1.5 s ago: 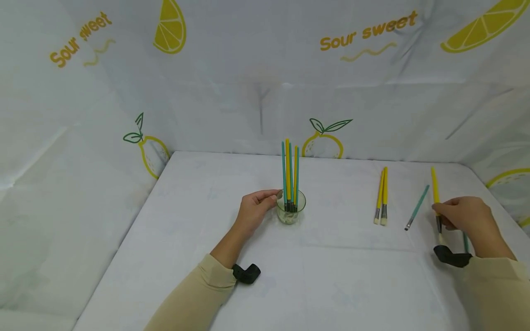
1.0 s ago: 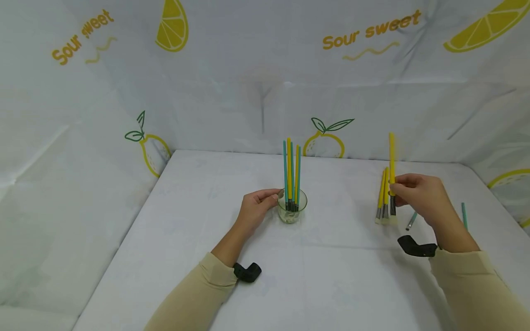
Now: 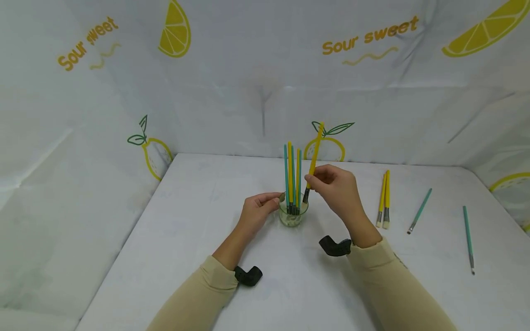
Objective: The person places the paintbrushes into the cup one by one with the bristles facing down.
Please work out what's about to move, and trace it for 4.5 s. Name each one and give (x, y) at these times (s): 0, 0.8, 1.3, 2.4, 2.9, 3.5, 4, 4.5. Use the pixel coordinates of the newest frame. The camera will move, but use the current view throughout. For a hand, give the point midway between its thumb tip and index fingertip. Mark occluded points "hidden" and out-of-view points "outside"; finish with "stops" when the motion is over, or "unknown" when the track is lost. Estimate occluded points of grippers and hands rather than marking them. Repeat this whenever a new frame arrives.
wide yellow paintbrush: (313, 168) (301, 181) stops
wide yellow paintbrush: (388, 199) (388, 199) (388, 199) (388, 199) (388, 199) (387, 198) (385, 197) (387, 182)
right hand: (314, 177) (304, 191) (300, 192) (329, 180) (384, 180) (396, 200) (392, 201) (397, 184)

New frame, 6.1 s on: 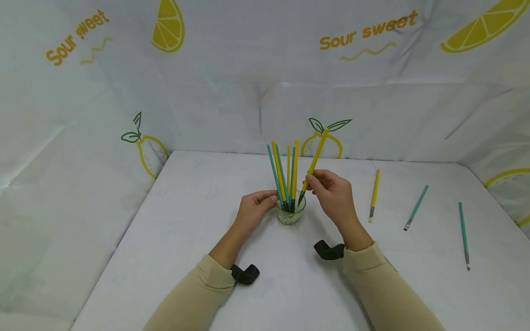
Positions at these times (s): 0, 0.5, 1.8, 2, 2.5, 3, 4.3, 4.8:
wide yellow paintbrush: (312, 168) (305, 172) (298, 179) stops
right hand: (313, 175) (307, 180) (302, 188) (302, 188) (310, 183) (372, 183) unknown

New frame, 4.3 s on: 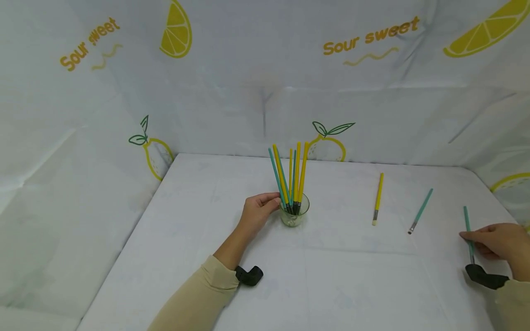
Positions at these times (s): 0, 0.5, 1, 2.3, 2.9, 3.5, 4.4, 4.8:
thin teal paintbrush: hidden hidden (440, 219) (327, 168) (309, 181) (305, 186) stops

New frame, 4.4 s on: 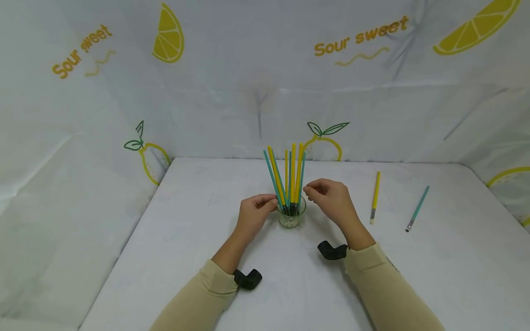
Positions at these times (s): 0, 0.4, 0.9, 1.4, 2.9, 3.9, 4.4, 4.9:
slim yellow paintbrush: (375, 198) (375, 198) (375, 198) (375, 197) (343, 158) (304, 183) stops
right hand: (311, 189) (347, 177) (381, 193) (382, 204) (339, 170) (308, 198) stops

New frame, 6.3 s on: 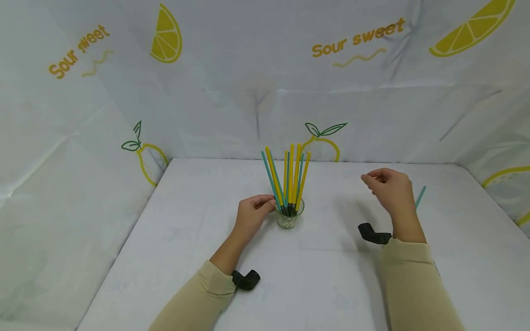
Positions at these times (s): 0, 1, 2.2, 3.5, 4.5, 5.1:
short teal paintbrush: (418, 201) hidden (343, 172) (306, 187) stops

